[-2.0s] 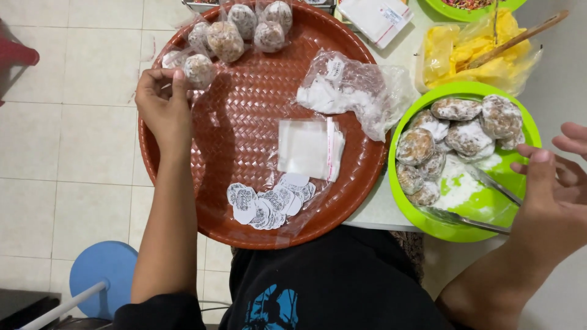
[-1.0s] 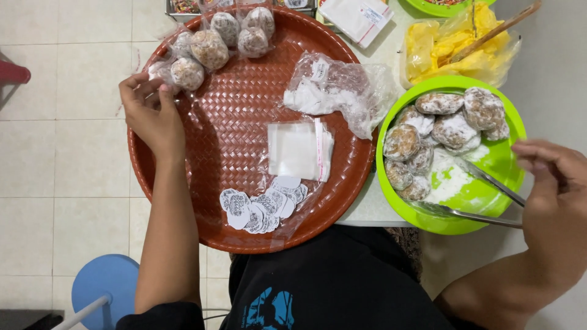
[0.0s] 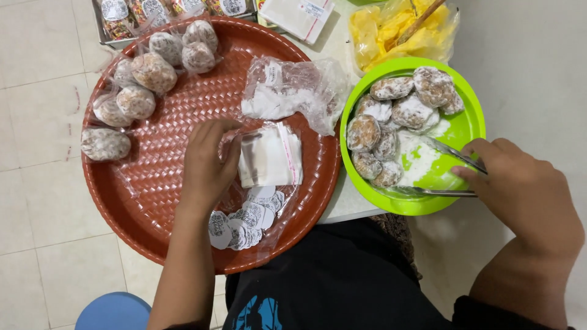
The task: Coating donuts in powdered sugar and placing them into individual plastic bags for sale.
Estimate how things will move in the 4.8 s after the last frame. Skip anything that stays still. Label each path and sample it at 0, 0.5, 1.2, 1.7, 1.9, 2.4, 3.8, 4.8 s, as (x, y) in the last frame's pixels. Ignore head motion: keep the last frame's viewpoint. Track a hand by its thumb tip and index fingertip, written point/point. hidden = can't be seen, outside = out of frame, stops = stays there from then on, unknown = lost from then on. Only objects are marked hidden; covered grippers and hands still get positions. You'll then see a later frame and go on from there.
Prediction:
metal tongs: (456, 174) (461, 166) (466, 169) (440, 144) (436, 148) (429, 144) (467, 159) (467, 153)
right hand: (461, 171)/(475, 156) (468, 152)/(469, 149) (460, 182)/(471, 164) (453, 156)/(462, 149) (447, 156)/(467, 161) (441, 156)/(452, 148) (465, 170)/(475, 159) (475, 163)/(468, 149)

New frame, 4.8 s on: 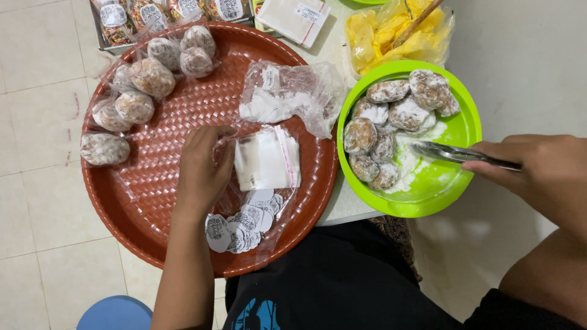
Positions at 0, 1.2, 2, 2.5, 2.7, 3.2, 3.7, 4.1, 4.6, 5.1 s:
metal tongs: (461, 155) (469, 163) (422, 150) (418, 154) (417, 156) (479, 156) (492, 156) (476, 154) (489, 155) (460, 159)
small powdered donut: (383, 147) (420, 152) (420, 161) (420, 161) (420, 161) (420, 161) (420, 161) (420, 161) (420, 161) (426, 152)
right hand: (470, 165)/(463, 151) (469, 176)/(476, 161) (432, 162)/(442, 142) (424, 166)/(434, 149) (424, 166)/(432, 152) (488, 170)/(481, 162) (499, 166)/(488, 152) (483, 159)/(479, 148) (492, 170)/(485, 147) (456, 178)/(487, 166)

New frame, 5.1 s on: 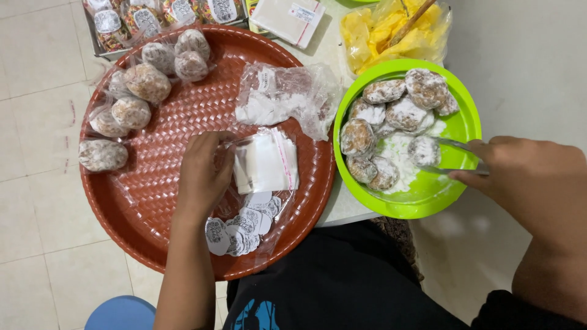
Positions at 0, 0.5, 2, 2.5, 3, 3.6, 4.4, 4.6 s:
metal tongs: (459, 158) (460, 158) (465, 165) (469, 158) (464, 161) (454, 147) (447, 162) (458, 154)
small powdered donut: (424, 151) (418, 154) (416, 171) (422, 155) (428, 162) (416, 144) (410, 160) (417, 152)
right hand: (455, 177)/(486, 164) (456, 176)/(479, 152) (462, 177)/(464, 148) (470, 169)/(466, 149) (465, 172)/(472, 150) (459, 163)/(467, 138) (449, 178)/(470, 165) (456, 173)/(472, 149)

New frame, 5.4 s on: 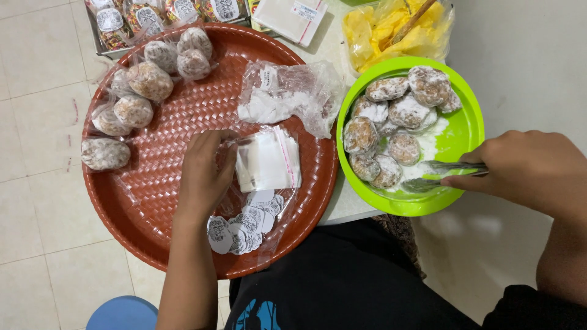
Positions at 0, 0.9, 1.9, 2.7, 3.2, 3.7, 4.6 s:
metal tongs: (447, 175) (472, 142) (462, 146) (455, 158) (462, 163) (454, 172) (468, 141)
small powdered donut: (404, 148) (404, 148) (404, 148) (405, 149) (415, 157) (417, 157) (420, 160)
right hand: (446, 183)/(466, 175) (474, 153)/(466, 145) (470, 155)/(472, 135) (456, 175)/(471, 150) (461, 179)/(474, 166) (453, 192)/(479, 169) (472, 150)/(478, 137)

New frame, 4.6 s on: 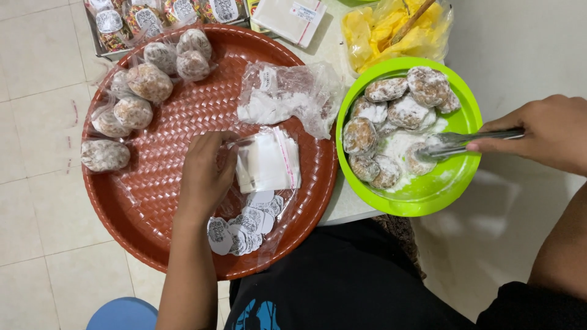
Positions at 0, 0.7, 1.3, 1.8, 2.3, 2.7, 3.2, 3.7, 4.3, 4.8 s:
metal tongs: (468, 141) (486, 166) (479, 167) (461, 170) (453, 169) (463, 163) (457, 166) (453, 168) (457, 165) (473, 158)
small powdered donut: (419, 159) (417, 174) (419, 170) (417, 172) (417, 169) (419, 163) (418, 169) (417, 168) (418, 168) (424, 158)
right hand: (471, 150)/(478, 137) (494, 178)/(480, 151) (484, 179)/(479, 156) (463, 183)/(463, 157) (456, 182)/(466, 157) (465, 177)/(470, 152) (459, 179)/(461, 153) (450, 183)/(458, 156) (457, 178)/(463, 153) (478, 167)/(467, 143)

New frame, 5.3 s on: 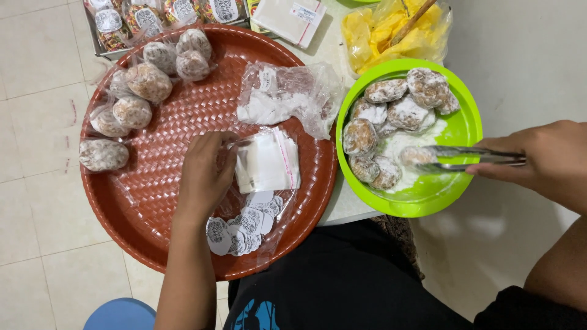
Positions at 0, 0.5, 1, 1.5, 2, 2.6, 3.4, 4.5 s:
metal tongs: (471, 159) (479, 164) (466, 157) (458, 155) (461, 157) (461, 160) (479, 157) (455, 174)
small powdered donut: (417, 158) (425, 162) (421, 152) (420, 152) (419, 153) (416, 156) (416, 150) (395, 165)
left hand: (237, 153)/(238, 141) (237, 153)/(239, 140) (239, 153)/(241, 141) (238, 152)/(241, 141) (238, 153)/(240, 141) (239, 153)/(241, 141) (258, 165)/(249, 138) (256, 164)/(252, 139)
right hand: (474, 171)/(472, 146) (484, 175)/(473, 161) (466, 172)/(473, 150) (456, 171)/(472, 146) (458, 172)/(468, 149) (461, 174)/(470, 149) (480, 169)/(471, 149) (457, 199)/(455, 161)

